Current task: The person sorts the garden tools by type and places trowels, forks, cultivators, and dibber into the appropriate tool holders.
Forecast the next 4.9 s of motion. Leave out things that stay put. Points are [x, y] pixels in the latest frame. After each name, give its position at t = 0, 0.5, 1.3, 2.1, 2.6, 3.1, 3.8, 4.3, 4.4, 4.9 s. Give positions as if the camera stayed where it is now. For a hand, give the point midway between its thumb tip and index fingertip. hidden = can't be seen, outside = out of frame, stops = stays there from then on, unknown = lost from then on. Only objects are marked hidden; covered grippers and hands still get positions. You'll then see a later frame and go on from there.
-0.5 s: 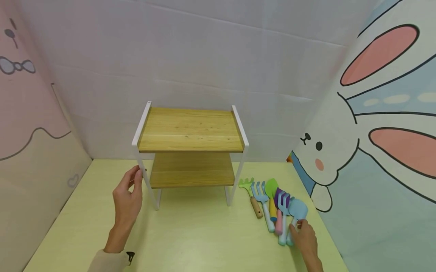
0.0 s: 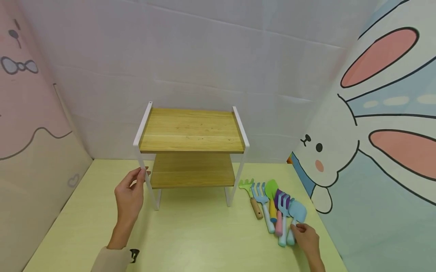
light blue toy trowel: [295, 220] [291, 221] [287, 216] [277, 208] [266, 206] [250, 206] [234, 201] [224, 193] [222, 191] [216, 182]
right hand: [293, 226] [289, 223] [284, 221] [275, 216] [265, 216] [250, 217] [235, 214] [225, 205] [222, 203] [216, 193]

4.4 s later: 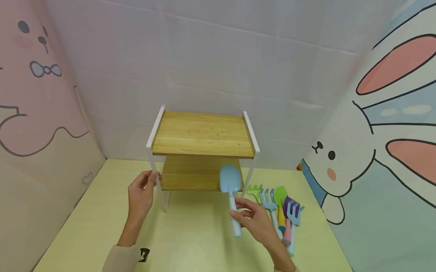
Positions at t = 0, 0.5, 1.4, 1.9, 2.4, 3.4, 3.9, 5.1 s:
light blue toy trowel: [232, 196] [225, 186] [212, 174] [202, 170] [193, 166] [181, 167] stops
right hand: [230, 208] [224, 196] [211, 180] [201, 174] [191, 171] [180, 169] [179, 170] [187, 171]

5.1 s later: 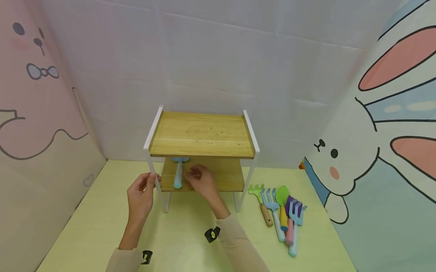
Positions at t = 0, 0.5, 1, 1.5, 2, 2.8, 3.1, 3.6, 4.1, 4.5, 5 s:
right hand: [186, 172] [194, 182] [208, 198] [221, 207] [236, 212] [262, 214] [274, 218] [289, 225] [294, 230] [295, 231] [293, 233]

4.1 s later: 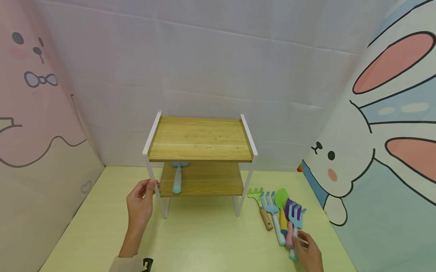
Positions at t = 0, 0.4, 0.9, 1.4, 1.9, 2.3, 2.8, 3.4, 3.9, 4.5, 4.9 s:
light blue toy garden fork: [295, 226] [295, 226] [294, 227] [295, 227] [294, 228] [295, 226] [293, 220] [287, 215] [284, 211] [279, 205] [276, 201]
right hand: [294, 233] [295, 234] [293, 236] [293, 237] [293, 237] [295, 235] [291, 227] [286, 223] [283, 219] [278, 214] [275, 212]

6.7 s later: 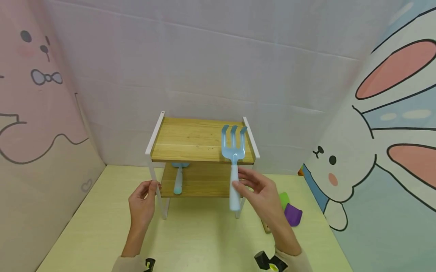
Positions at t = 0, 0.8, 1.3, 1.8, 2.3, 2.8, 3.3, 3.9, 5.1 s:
light blue toy garden fork: [234, 163] [215, 150] [203, 146] [198, 145] [191, 140] [184, 138] [180, 135] stops
right hand: [235, 177] [216, 161] [203, 155] [197, 153] [189, 147] [182, 144] [178, 139] [178, 140] [192, 145]

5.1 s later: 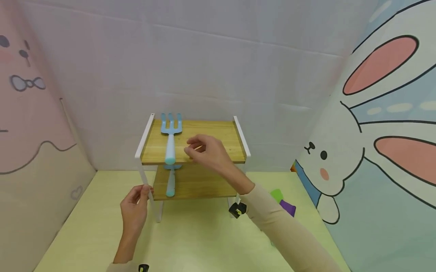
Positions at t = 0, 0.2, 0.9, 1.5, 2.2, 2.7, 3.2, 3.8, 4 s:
right hand: [185, 147] [188, 148] [201, 159] [216, 169] [235, 185] [245, 193] [255, 201] [266, 207] [270, 210]

